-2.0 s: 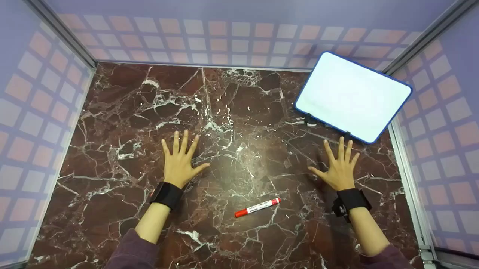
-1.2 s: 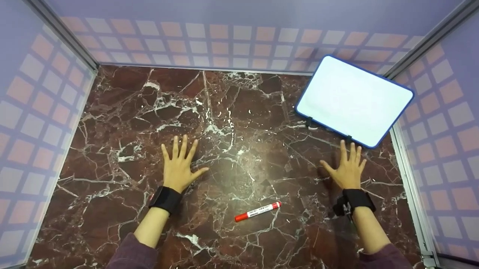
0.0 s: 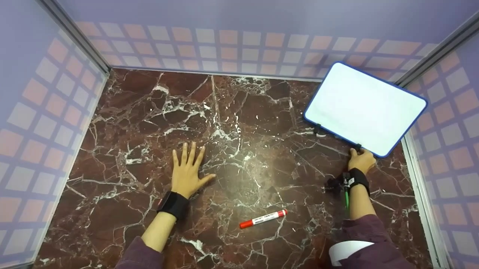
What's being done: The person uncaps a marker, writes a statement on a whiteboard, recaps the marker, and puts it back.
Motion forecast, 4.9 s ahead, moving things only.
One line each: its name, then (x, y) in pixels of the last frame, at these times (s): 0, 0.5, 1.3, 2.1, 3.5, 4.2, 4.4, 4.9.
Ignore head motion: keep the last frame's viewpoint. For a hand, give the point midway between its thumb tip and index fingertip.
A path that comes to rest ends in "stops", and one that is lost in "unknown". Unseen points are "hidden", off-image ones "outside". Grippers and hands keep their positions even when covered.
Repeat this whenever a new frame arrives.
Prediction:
blue-framed whiteboard: (365, 110) (364, 110) (332, 112) (302, 122) (274, 137) stops
white marker with red end: (265, 218) (265, 218) (265, 218) (265, 218) (265, 218) (263, 219) (263, 218) (268, 197)
red marker cap: (246, 224) (246, 224) (246, 224) (246, 224) (246, 224) (246, 224) (247, 222) (253, 196)
right hand: (353, 146) (351, 146) (328, 148) (305, 157) (283, 172) (254, 217) (255, 216) (261, 195)

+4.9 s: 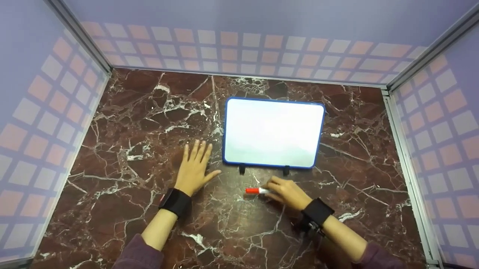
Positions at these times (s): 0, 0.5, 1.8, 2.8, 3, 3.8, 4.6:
white marker with red end: (267, 191) (266, 176) (284, 171) (287, 154) (288, 153) (288, 150) (283, 149)
red marker cap: (252, 191) (251, 174) hidden (229, 175) (228, 183) (227, 188) (223, 187)
left hand: (214, 155) (247, 165) unknown
right hand: (261, 189) (260, 174) (278, 170) (283, 153) (283, 153) (284, 152) (277, 141)

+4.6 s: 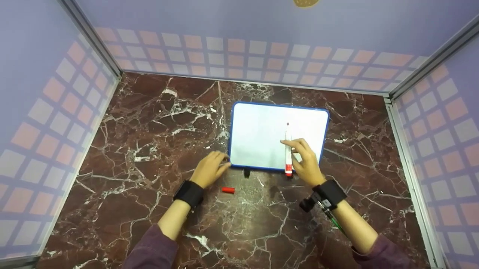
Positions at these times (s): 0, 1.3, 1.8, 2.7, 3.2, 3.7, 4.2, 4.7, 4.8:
white marker with red end: (288, 152) (258, 135) (255, 133) (254, 138) (252, 148) (253, 144) (253, 140) stops
left hand: (227, 159) (227, 139) stops
right hand: (283, 144) (249, 128) (245, 126) (244, 130) (242, 141) (244, 138) (244, 133) stops

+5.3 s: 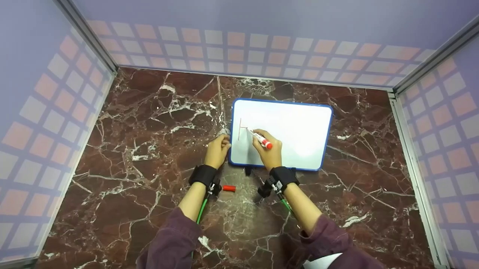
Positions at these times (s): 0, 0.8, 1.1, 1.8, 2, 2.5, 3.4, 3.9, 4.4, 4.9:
white marker with red end: (260, 139) (263, 135) (262, 134) (261, 142) (261, 144) (261, 147) (266, 144) (269, 143) (266, 141) (263, 146)
right hand: (251, 131) (254, 127) (254, 126) (253, 135) (253, 138) (253, 140) (257, 137) (261, 136) (258, 134) (255, 139)

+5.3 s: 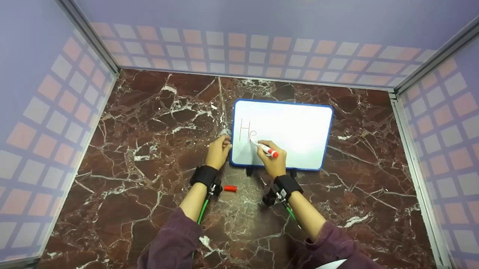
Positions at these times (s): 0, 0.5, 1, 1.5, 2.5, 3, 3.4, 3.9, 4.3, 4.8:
white marker with red end: (265, 149) (267, 149) (269, 148) (273, 146) (275, 136) (274, 140) (273, 144) (272, 148) (273, 148) (279, 142)
right hand: (256, 142) (258, 142) (261, 142) (263, 139) (266, 128) (266, 132) (265, 137) (264, 141) (265, 141) (271, 134)

